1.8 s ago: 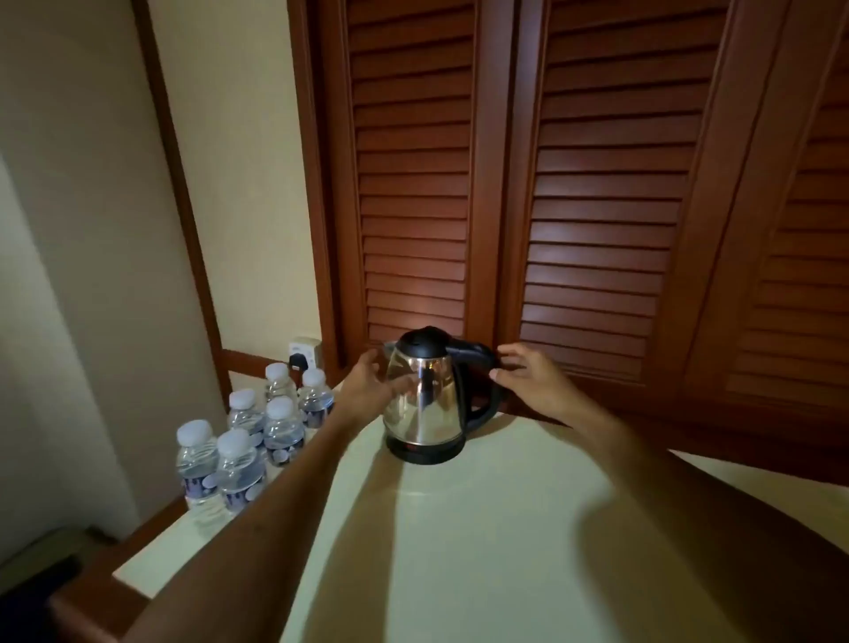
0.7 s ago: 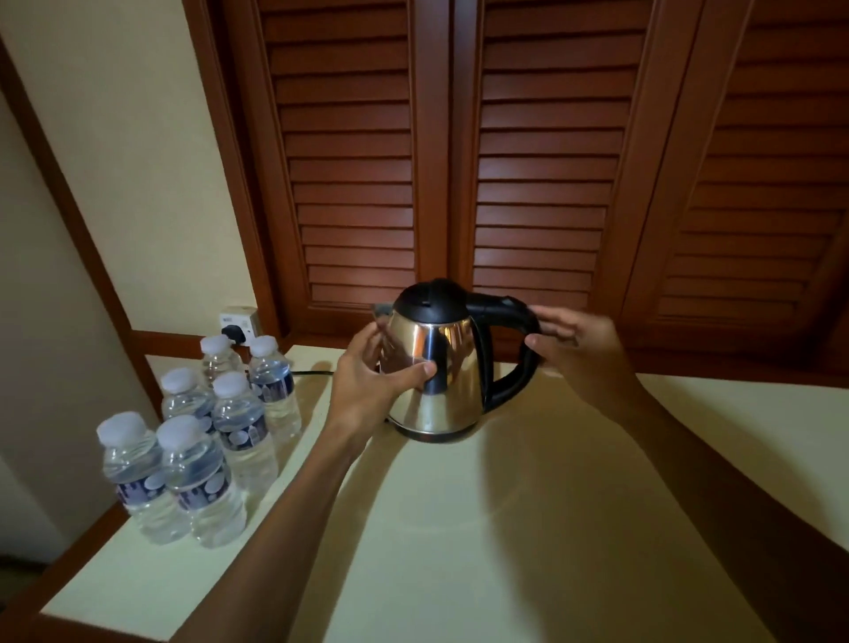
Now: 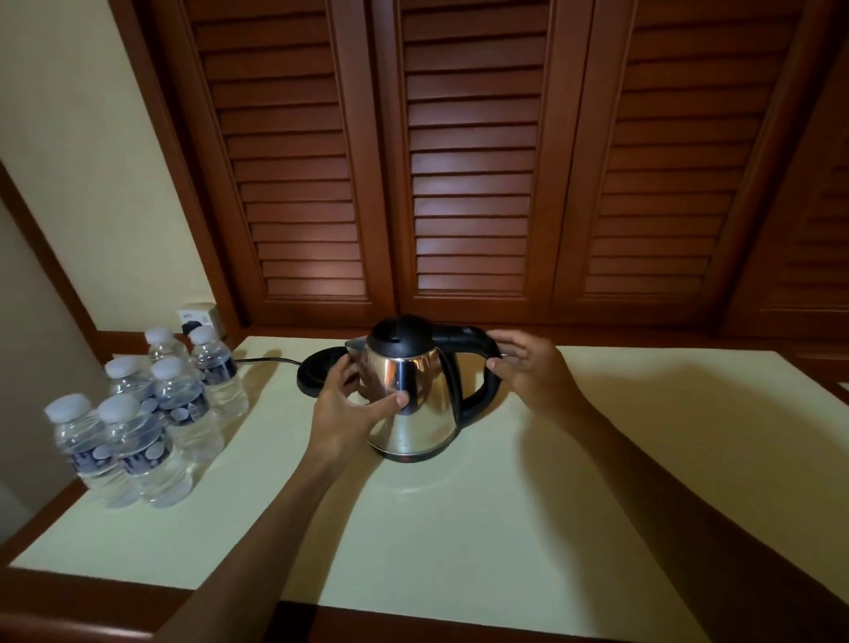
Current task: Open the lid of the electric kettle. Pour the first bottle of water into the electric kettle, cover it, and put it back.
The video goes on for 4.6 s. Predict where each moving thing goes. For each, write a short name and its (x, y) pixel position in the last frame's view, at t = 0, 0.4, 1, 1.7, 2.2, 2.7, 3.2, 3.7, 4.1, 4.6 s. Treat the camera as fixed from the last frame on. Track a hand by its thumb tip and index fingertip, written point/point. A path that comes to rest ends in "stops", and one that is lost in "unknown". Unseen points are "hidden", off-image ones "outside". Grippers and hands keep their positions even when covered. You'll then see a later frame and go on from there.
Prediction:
steel electric kettle with black lid: (409, 395) (406, 388) (404, 378) (410, 375) stops
small plastic water bottle: (147, 453) (147, 453) (147, 453) (147, 453) (147, 453) (148, 448) (251, 449) (312, 454) (336, 447) (356, 431)
white bottle cap: (119, 407) (119, 407) (119, 407) (119, 407) (119, 407) (122, 405) (230, 407) (301, 407) (326, 403) (438, 445)
left hand: (407, 400)/(357, 353) (405, 391)/(365, 345) (404, 382)/(370, 334) (400, 385)/(370, 340) (190, 494)/(183, 476) (140, 492)/(112, 451) (250, 481)/(238, 437) (302, 482)/(312, 435) (323, 472)/(344, 432) (356, 463)/(362, 419)
right hand: (490, 365)/(484, 336) (396, 313)/(422, 312) (395, 287)/(415, 300) (487, 323)/(484, 325) (262, 429)/(254, 413) (96, 414)/(95, 395) (184, 413)/(229, 421) (295, 420)/(269, 402) (326, 422)/(296, 402) (432, 457)/(420, 443)

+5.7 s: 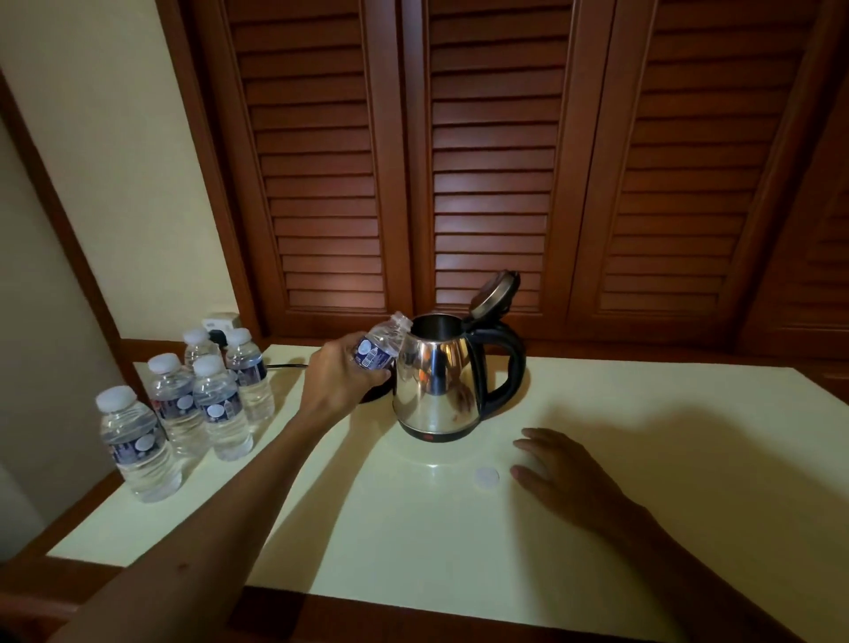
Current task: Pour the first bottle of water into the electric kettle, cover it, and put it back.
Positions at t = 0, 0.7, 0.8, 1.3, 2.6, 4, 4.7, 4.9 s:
small plastic water bottle: (373, 351) (374, 326) (373, 325) (377, 319) (392, 312) (387, 403) (382, 440) (380, 440)
white bottle cap: (487, 477) (487, 477) (487, 477) (487, 477) (487, 477) (488, 471) (384, 393) (384, 391)
left hand: (391, 371)/(379, 343) (379, 338)/(376, 310) (381, 336)/(376, 307) (383, 334)/(380, 295) (381, 322)/(387, 287) (403, 423)/(381, 394) (401, 479)/(390, 422) (398, 483)/(393, 423)
right hand: (515, 466)/(514, 440) (518, 468)/(515, 439) (518, 468)/(514, 440) (517, 467)/(515, 440) (516, 469)/(514, 440) (478, 476)/(479, 456) (383, 395)/(365, 382) (379, 394)/(364, 389)

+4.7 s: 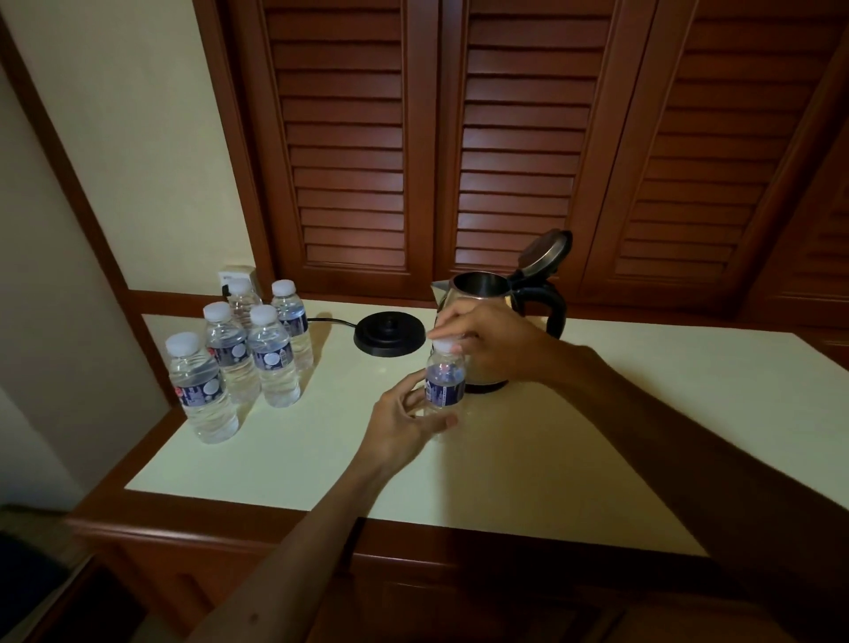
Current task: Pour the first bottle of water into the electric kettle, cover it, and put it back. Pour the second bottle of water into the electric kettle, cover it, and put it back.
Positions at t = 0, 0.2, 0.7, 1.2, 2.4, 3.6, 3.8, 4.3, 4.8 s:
small plastic water bottle: (446, 387) (445, 386) (445, 387) (448, 387) (836, 362) (815, 307) stops
white bottle cap: (446, 343) (447, 342) (448, 341) (450, 343) outside (838, 274) stops
left hand: (457, 423)/(443, 372) (454, 427)/(447, 373) (452, 425)/(446, 377) (455, 414)/(437, 367) (753, 377)/(742, 362) (730, 367)/(699, 344) (729, 366)/(698, 345) (643, 428)/(634, 408) (354, 458)/(358, 450)
right hand: (448, 345)/(427, 333) (444, 344)/(427, 340) (431, 356)/(435, 351) (430, 347)/(445, 346) (813, 377)/(839, 355) (793, 340)/(824, 320) (799, 358)/(836, 333) (663, 406)/(658, 393) (454, 442)/(449, 423)

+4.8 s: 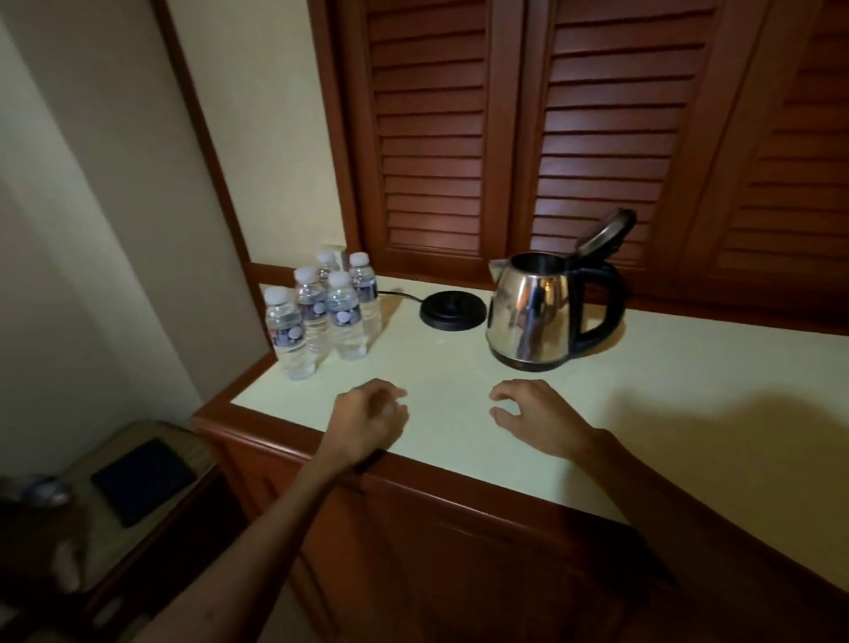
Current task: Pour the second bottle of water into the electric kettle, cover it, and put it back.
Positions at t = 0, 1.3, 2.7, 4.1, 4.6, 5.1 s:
small plastic water bottle: (288, 334) (448, 362) (478, 364) (480, 297) (483, 261) (486, 256)
white bottle cap: (276, 294) (451, 317) (482, 316) hidden (539, 394) (539, 394)
left hand: (397, 405)/(402, 399) (469, 404)/(454, 365) (492, 402)/(492, 369) (486, 327)/(473, 294) (469, 287)/(449, 269) (470, 281)/(463, 240)
right hand: (491, 408)/(491, 392) (446, 320)/(452, 324) (480, 317)/(486, 329) (571, 400)/(580, 384) stops

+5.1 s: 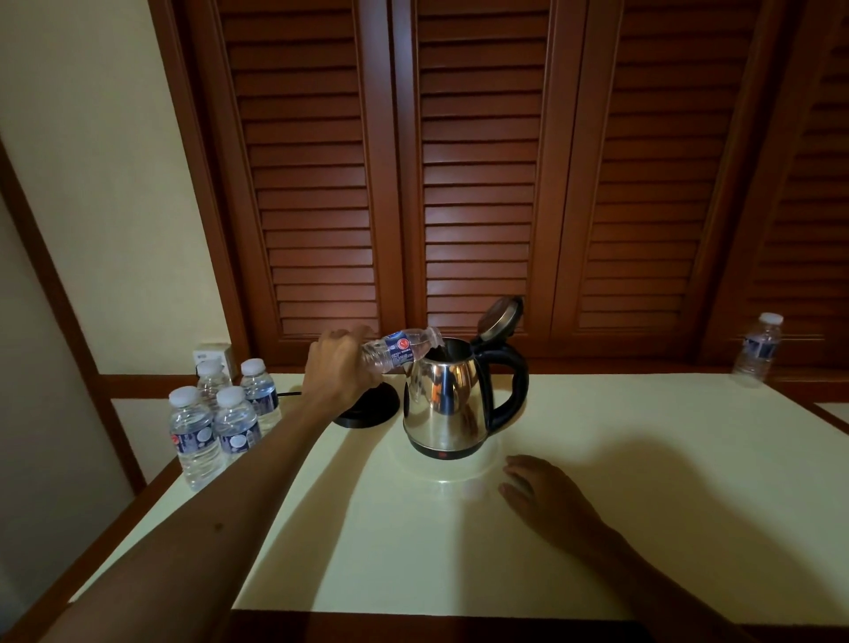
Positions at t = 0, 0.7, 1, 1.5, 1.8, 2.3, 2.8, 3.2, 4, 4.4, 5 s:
small plastic water bottle: (395, 350) (398, 342) (399, 339) (410, 335) (411, 332) (411, 327) (409, 342) (399, 385) (398, 453) stops
white bottle cap: (472, 489) (472, 489) (472, 489) (472, 489) (472, 489) (472, 489) (472, 489) (472, 489) (397, 408) stops
left hand: (383, 378)/(370, 337) (380, 364)/(371, 325) (379, 358)/(375, 321) (386, 346)/(392, 312) (388, 336)/(400, 309) (389, 330)/(399, 299) (391, 366)/(387, 333) (401, 421)/(377, 384) (416, 496)/(397, 456) stops
right hand: (502, 482)/(503, 460) (502, 484)/(504, 462) (502, 483)/(504, 462) (502, 482)/(505, 459) (502, 483)/(505, 460) (501, 483)/(503, 462) (503, 485)/(504, 463) (476, 479)/(467, 465) (400, 409)/(384, 390) (386, 415)/(401, 416) (377, 417)/(379, 401)

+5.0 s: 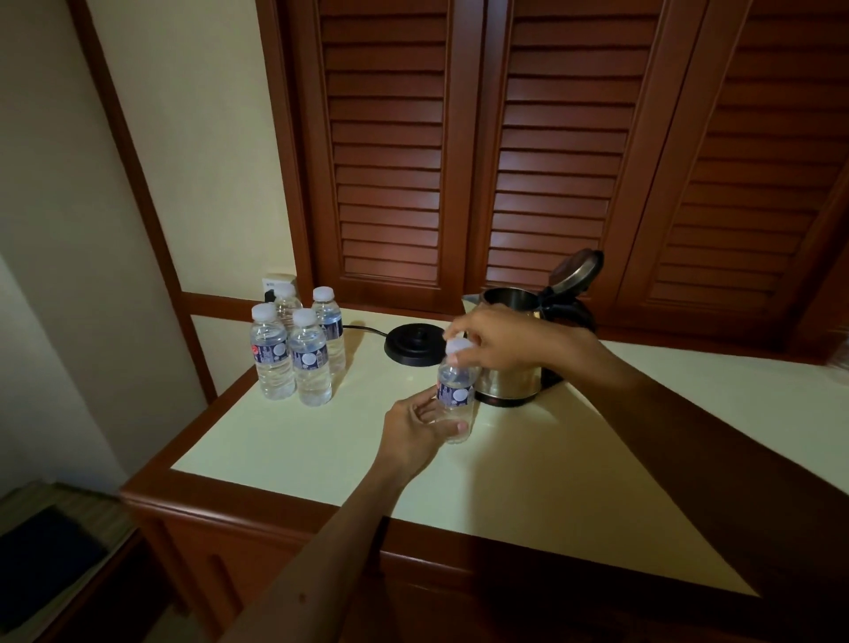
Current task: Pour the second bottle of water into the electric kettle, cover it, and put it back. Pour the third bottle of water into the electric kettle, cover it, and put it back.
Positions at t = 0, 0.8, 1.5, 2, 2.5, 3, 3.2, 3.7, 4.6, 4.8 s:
small plastic water bottle: (456, 391) (475, 389) (791, 410) outside outside outside outside outside hidden hidden
small plastic water bottle: (310, 358) (310, 358) (310, 358) (310, 358) (310, 358) (310, 358) (310, 358) (310, 358) (323, 350) (343, 348)
white bottle cap: (459, 347) (478, 347) (806, 370) outside outside outside outside outside hidden hidden
left hand: (465, 433)/(454, 394) (469, 446)/(461, 405) (687, 444)/(693, 432) (782, 410)/(745, 396) (783, 411)/(746, 395) (765, 409)/(747, 410) (753, 447)/(756, 442) (532, 472)/(535, 476) (355, 376)/(315, 364) (359, 371)/(328, 362)
right hand: (444, 352)/(445, 338) (462, 394)/(475, 364) (760, 425)/(775, 399) outside outside outside outside (555, 462)/(551, 445) (473, 444)/(471, 422) (472, 446)/(470, 424)

